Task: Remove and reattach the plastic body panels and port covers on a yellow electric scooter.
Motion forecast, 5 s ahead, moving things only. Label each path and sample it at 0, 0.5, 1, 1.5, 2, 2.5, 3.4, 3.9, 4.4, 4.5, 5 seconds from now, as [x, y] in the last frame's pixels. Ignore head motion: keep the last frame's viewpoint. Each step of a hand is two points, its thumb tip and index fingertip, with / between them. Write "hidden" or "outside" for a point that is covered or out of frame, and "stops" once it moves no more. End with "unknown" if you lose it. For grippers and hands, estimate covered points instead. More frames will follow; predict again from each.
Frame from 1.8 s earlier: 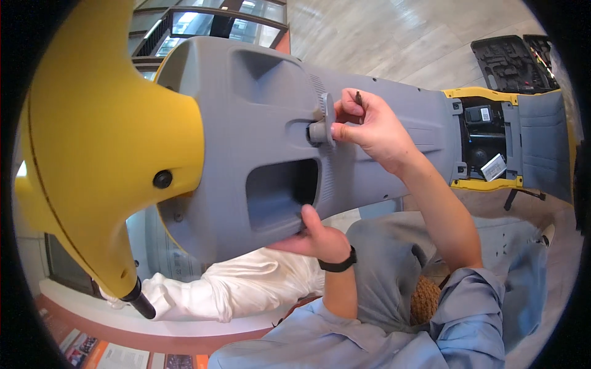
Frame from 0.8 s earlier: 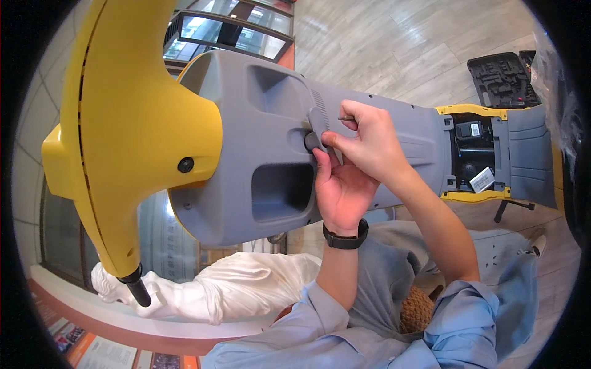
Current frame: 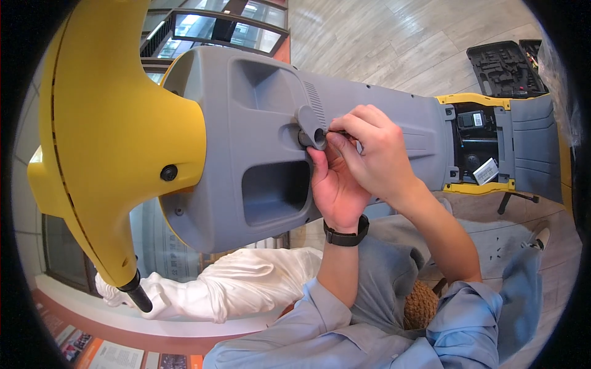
grey plastic hook: [311, 129] [311, 128] [314, 130] [312, 138] [310, 135] [309, 138] [334, 128] [325, 131] [324, 131] [322, 133] [318, 134]
left hand: [306, 152]/[324, 133] [307, 151]/[322, 131] [290, 219]/[223, 251] [286, 206]/[222, 227] [287, 205]/[219, 227] [287, 206]/[222, 228] [310, 193]/[235, 196] [304, 197]/[231, 212] [300, 198]/[228, 216] [300, 199]/[227, 219] [297, 198]/[223, 219]
right hand: [337, 138]/[339, 134] [334, 136]/[333, 128] [328, 132]/[332, 128] [324, 129]/[342, 132] [325, 134]/[333, 133] [321, 131]/[337, 134] [342, 127]/[351, 120] [335, 127]/[347, 119] [336, 135]/[344, 127] [335, 132]/[343, 125] [332, 132]/[339, 124]

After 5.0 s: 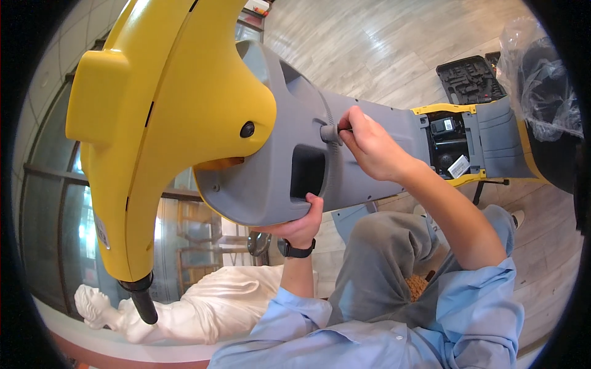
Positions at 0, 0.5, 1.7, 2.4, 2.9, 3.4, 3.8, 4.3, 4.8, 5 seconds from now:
right hand: [342, 132]/[347, 126] [340, 132]/[347, 126] [343, 130]/[349, 123] [342, 129]/[352, 127] [341, 131]/[352, 127] [343, 129]/[352, 126] [340, 132]/[349, 129] [339, 130]/[347, 126] [345, 130]/[359, 134] [342, 139]/[355, 133]

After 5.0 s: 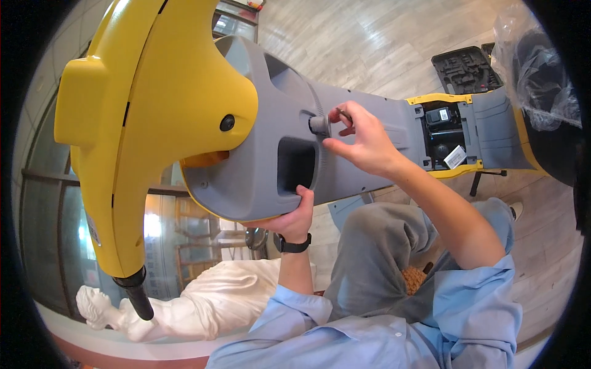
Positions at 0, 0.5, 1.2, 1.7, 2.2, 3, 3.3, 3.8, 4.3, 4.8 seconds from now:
grey plastic hook: [319, 125] [317, 124] [314, 121] [321, 126] [303, 130] [297, 132] [293, 135] stops
dark screwdriver bit: [344, 114] [342, 107] [333, 100] [341, 88] [340, 126] [326, 125] stops
left hand: [298, 188]/[230, 210] [298, 187]/[230, 209] [331, 163]/[347, 154] [315, 135]/[326, 111] [299, 142]/[308, 119] [299, 148]/[309, 121] stops
right hand: [332, 130]/[346, 124] [322, 120]/[334, 125] [315, 103]/[333, 115] [346, 89]/[344, 101] [355, 131]/[351, 121] [334, 129]/[336, 123] [330, 131]/[338, 128] [326, 136]/[336, 121] [326, 136]/[336, 125] [321, 135]/[335, 126]

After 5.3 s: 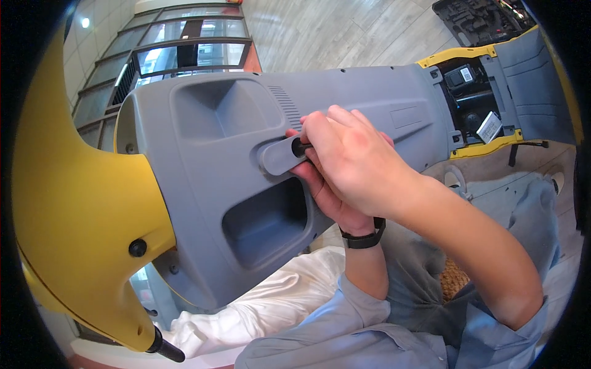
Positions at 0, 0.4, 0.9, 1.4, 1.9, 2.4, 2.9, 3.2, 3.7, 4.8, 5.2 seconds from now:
grey plastic hook: [284, 155] [279, 158] [285, 149] [291, 141] [299, 131] [316, 126] [303, 129] [301, 130] [274, 151] [319, 137] [319, 131]
dark screwdriver bit: [306, 146] hidden hidden hidden hidden [334, 116] [316, 122] [315, 123] hidden hidden hidden
left hand: [292, 171]/[290, 137] [292, 171]/[287, 141] [291, 168]/[304, 133] [353, 271]/[329, 250] [276, 245]/[210, 258] [308, 199]/[240, 230] [297, 211]/[226, 245] [296, 213]/[223, 246] [305, 198]/[263, 217] [315, 198]/[260, 230] [302, 214]/[226, 238]
right hand: [304, 163]/[313, 138] [305, 155]/[313, 140] [305, 148]/[312, 135] [299, 134]/[310, 119] [311, 131]/[313, 118] [329, 129]/[332, 112] [318, 129]/[327, 117] [315, 130]/[323, 117] [315, 141]/[312, 121] [334, 132]/[333, 117] [324, 126]/[335, 118]

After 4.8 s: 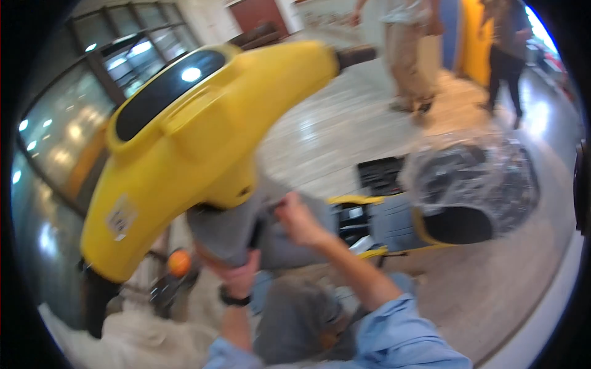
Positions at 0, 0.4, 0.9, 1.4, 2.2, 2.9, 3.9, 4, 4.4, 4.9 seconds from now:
grey plastic hook: [270, 211] [276, 207] [265, 205] [272, 204] [273, 205] [280, 206] stops
left hand: [249, 248]/[214, 249] [249, 249]/[195, 240] [237, 247]/[195, 244] [245, 246]/[196, 234] [246, 247]/[196, 237] [253, 247]/[201, 233] [253, 249]/[202, 235] stops

